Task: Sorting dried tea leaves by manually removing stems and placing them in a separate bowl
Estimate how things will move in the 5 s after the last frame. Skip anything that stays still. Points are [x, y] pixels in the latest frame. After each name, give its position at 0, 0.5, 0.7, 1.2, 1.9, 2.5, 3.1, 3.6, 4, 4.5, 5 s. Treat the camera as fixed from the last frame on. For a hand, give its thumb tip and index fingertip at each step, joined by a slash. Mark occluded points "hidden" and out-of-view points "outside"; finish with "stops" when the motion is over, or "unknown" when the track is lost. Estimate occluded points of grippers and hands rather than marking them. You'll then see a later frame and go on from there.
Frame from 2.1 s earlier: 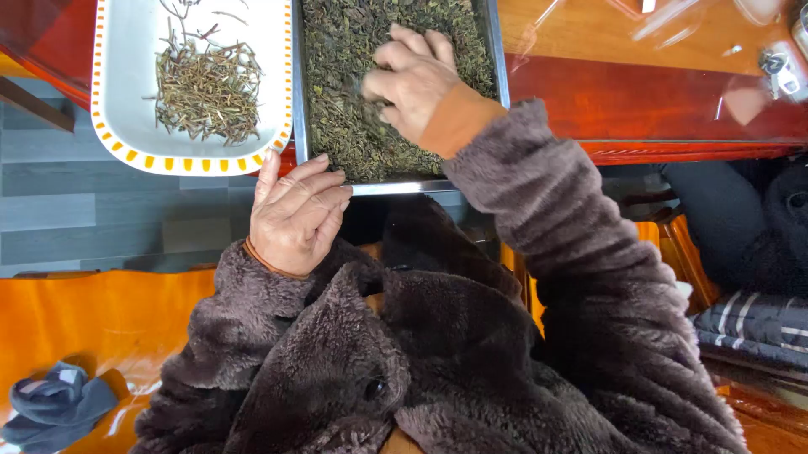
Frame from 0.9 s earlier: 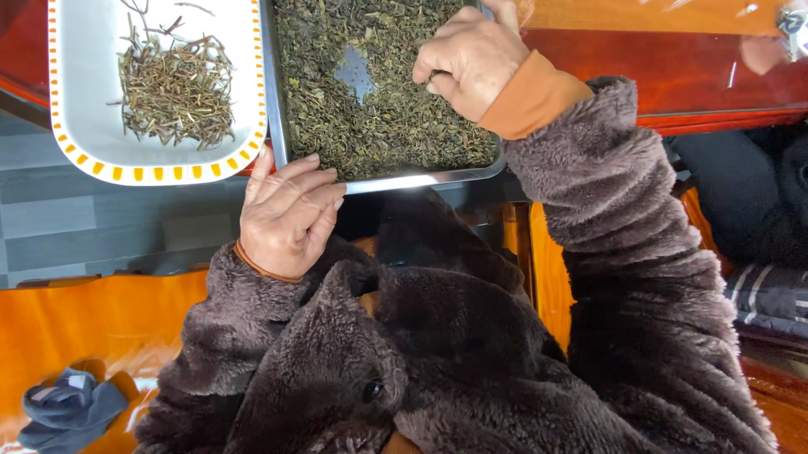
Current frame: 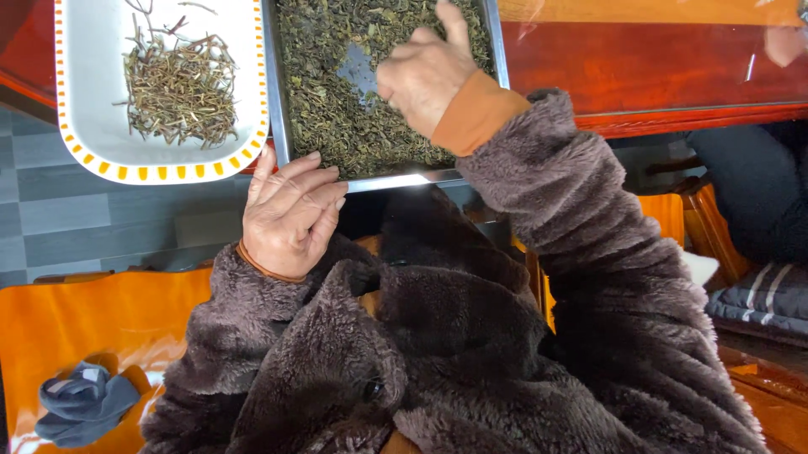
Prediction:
left hand: [339, 195]/[346, 190] [341, 194]/[346, 188] [342, 194]/[348, 187] [347, 194]/[350, 187] [382, 114]/[379, 86] [333, 84]/[320, 92] [396, 70]/[401, 56] [389, 47]/[385, 70] [364, 50]/[369, 55] [349, 61]/[352, 70] [345, 92]/[334, 89]
right hand: [402, 110]/[390, 106] [391, 101]/[392, 112] [388, 105]/[385, 105] [399, 109]/[396, 105] [406, 98]/[411, 103] [426, 129]/[432, 137] [445, 140]/[443, 150] [444, 142]/[442, 147] [439, 144]/[440, 147] [426, 143]/[429, 146] [419, 150]/[425, 149]

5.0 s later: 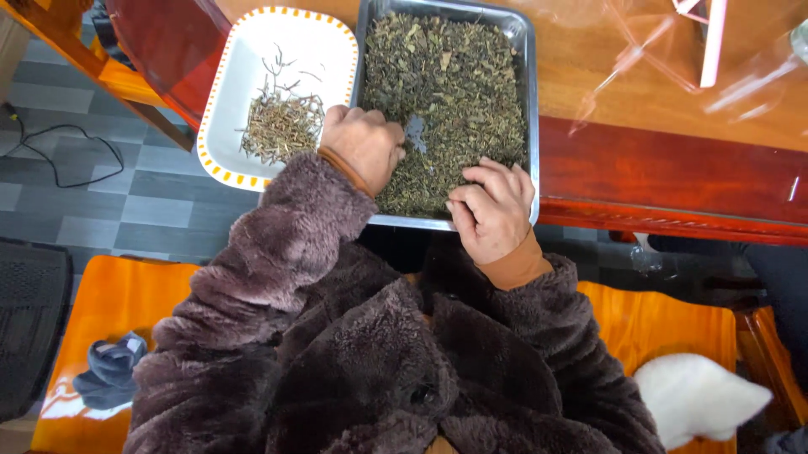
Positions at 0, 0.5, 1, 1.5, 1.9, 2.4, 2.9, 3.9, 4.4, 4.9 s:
left hand: [401, 148]/[393, 144] [387, 206]/[387, 191] [394, 234]/[393, 212] [392, 230]/[392, 215] [390, 230]/[393, 218] [392, 237]/[394, 226] [387, 238]/[392, 226] stops
right hand: [449, 201]/[455, 201] [436, 199]/[435, 169] [422, 188]/[408, 137] [432, 168]/[425, 168] [451, 130]/[452, 138] [419, 152]/[424, 155] [431, 146]/[427, 146] [441, 155]/[440, 156] [434, 151]/[436, 156] [429, 147]/[421, 123]

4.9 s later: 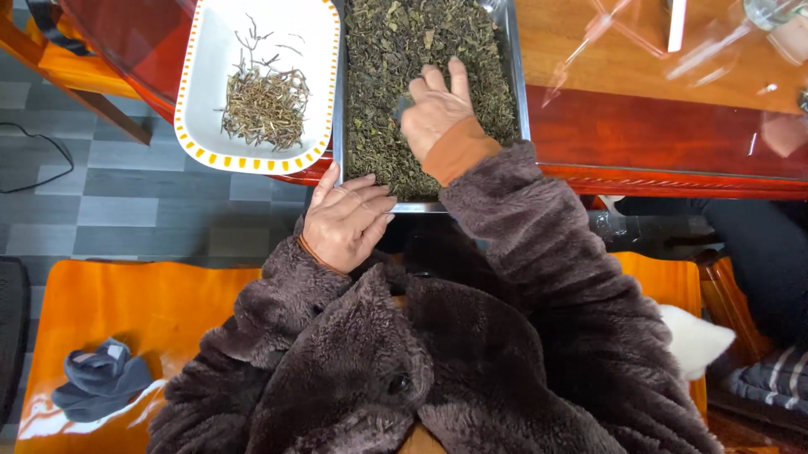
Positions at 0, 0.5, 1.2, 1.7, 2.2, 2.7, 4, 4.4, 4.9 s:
left hand: [389, 212]/[395, 201] [388, 212]/[395, 199] [377, 151]/[370, 167] [411, 129]/[403, 130] [403, 135]/[379, 125] [393, 78]/[401, 97] [298, 118]/[304, 116] [380, 201]/[377, 193] [385, 210]/[380, 202]
right hand: [421, 116]/[410, 93] [427, 128]/[420, 126] [462, 154]/[462, 157] [463, 175]/[460, 176] [465, 174]/[464, 175] [465, 171]/[465, 176] [468, 171]/[465, 174] [450, 155]/[455, 149] [405, 167]/[405, 156]

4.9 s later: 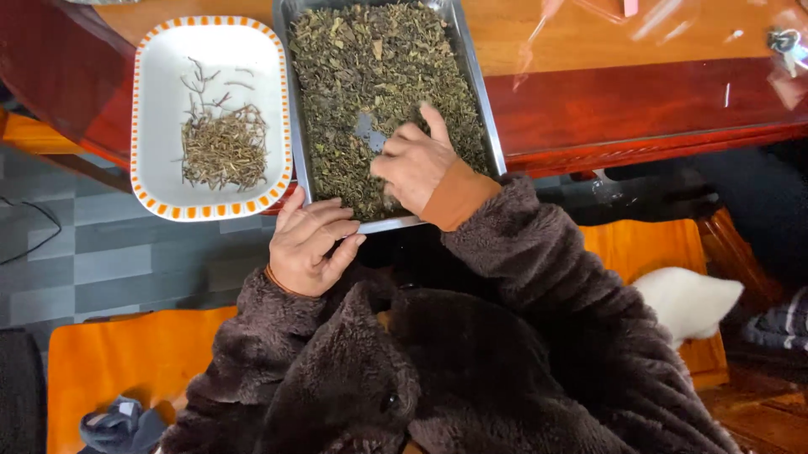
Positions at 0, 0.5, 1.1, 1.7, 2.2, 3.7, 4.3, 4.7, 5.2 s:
thin dried tea stem: hidden hidden hidden [414, 107] [407, 120] [271, 179] hidden hidden hidden
left hand: [364, 233]/[358, 226] [361, 232]/[358, 227] [361, 232]/[358, 228] [362, 231]/[359, 227] [363, 232]/[357, 224] [284, 164]/[280, 184] [311, 198]/[310, 212] [346, 229]/[349, 230] [352, 234]/[356, 232]
right hand: [381, 182]/[378, 171] [419, 122]/[402, 114] [413, 127]/[417, 134] [414, 104]/[415, 108] [413, 115]/[405, 122] [377, 162]/[346, 146] [376, 140]/[372, 137] [372, 164]/[357, 143] [377, 153]/[363, 146]

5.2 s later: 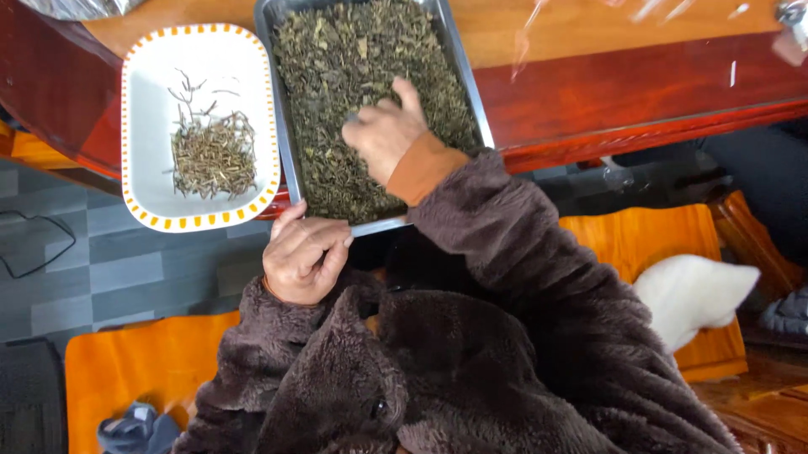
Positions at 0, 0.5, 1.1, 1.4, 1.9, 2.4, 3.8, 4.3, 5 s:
left hand: [343, 238]/[348, 236] [342, 237]/[347, 236] [342, 239]/[346, 237] [346, 239]/[349, 240] [357, 160]/[352, 156] [361, 159]/[360, 161] [369, 163]/[358, 167] [366, 163]/[357, 164] [377, 186]/[381, 180]
right hand: [368, 154]/[354, 147] [376, 128]/[391, 130] [379, 142]/[360, 132] [364, 143]/[378, 152] [374, 146]/[373, 147] [371, 158]/[373, 158] [421, 170]/[426, 170] [419, 172]/[424, 171] [403, 174]/[390, 164]

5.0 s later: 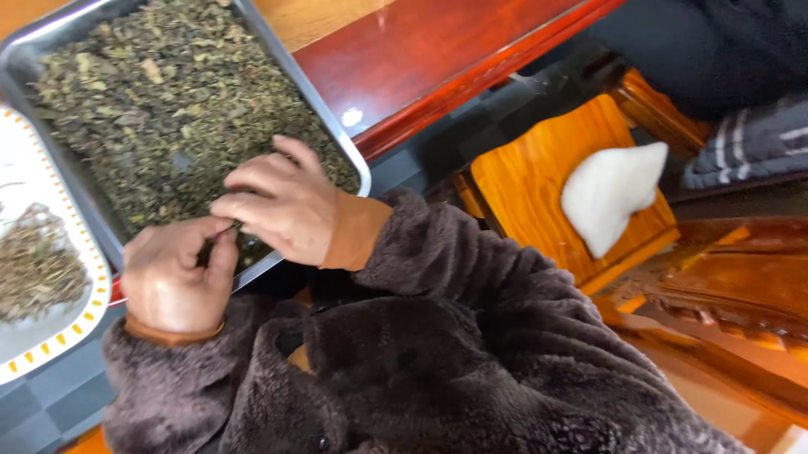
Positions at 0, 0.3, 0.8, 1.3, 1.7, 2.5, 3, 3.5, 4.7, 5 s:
left hand: [225, 231]/[225, 223] [123, 240]/[135, 234] [22, 287]/outside [144, 321]/[162, 303] [132, 327]/[150, 311] outside outside [60, 245]/[56, 250] [72, 230]/[65, 238] [79, 239]/[70, 246]
right hand: [237, 214]/[217, 209] [260, 216]/[250, 212] [207, 183]/[199, 175] [172, 183]/[171, 190] [146, 205]/[122, 201] [114, 195]/[118, 200] [181, 181]/[179, 192] [149, 196]/[146, 203] [207, 234]/[180, 230] [174, 226]/[181, 230]

